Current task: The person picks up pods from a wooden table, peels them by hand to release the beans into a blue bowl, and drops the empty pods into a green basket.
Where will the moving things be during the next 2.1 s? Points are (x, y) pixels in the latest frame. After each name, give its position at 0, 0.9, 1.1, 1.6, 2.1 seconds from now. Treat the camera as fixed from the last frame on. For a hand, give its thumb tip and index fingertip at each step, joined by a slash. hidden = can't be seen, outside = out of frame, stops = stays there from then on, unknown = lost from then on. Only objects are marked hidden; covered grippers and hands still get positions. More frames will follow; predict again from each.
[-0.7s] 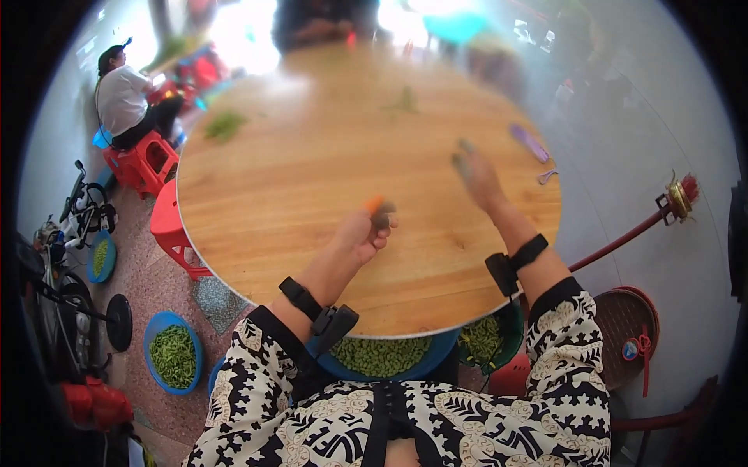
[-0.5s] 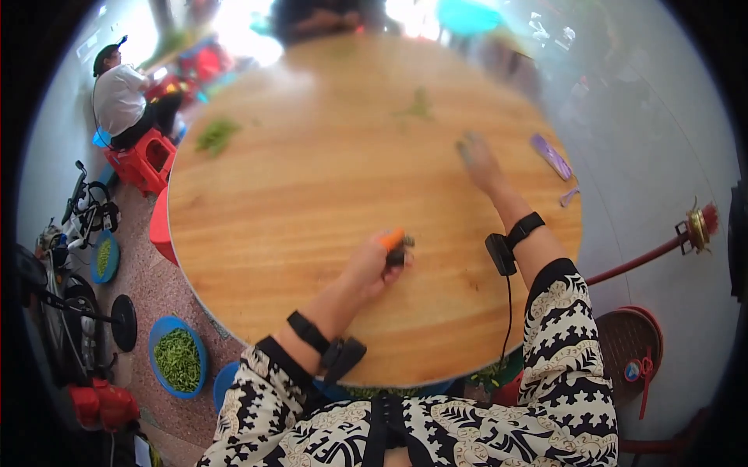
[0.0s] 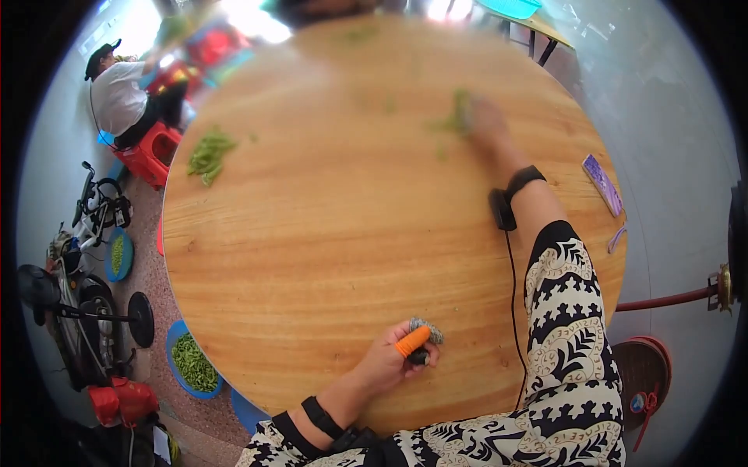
bunch of green pods: (459, 112) (405, 229) (405, 229) (405, 229) (412, 297)
single green pod: hidden (410, 65) (455, 97) (334, 123) hidden
single green pod: hidden (359, 100) (359, 100) (334, 125) hidden
left hand: (424, 328)/(435, 338) (417, 326)/(428, 334) (412, 322)/(424, 330) (407, 320)/(420, 328) (418, 329)/(428, 340)
right hand: (459, 111)/(471, 94) (436, 114)/(442, 92) (454, 93)/(467, 83) (344, 134)/(337, 120) (432, 315)/(414, 299)

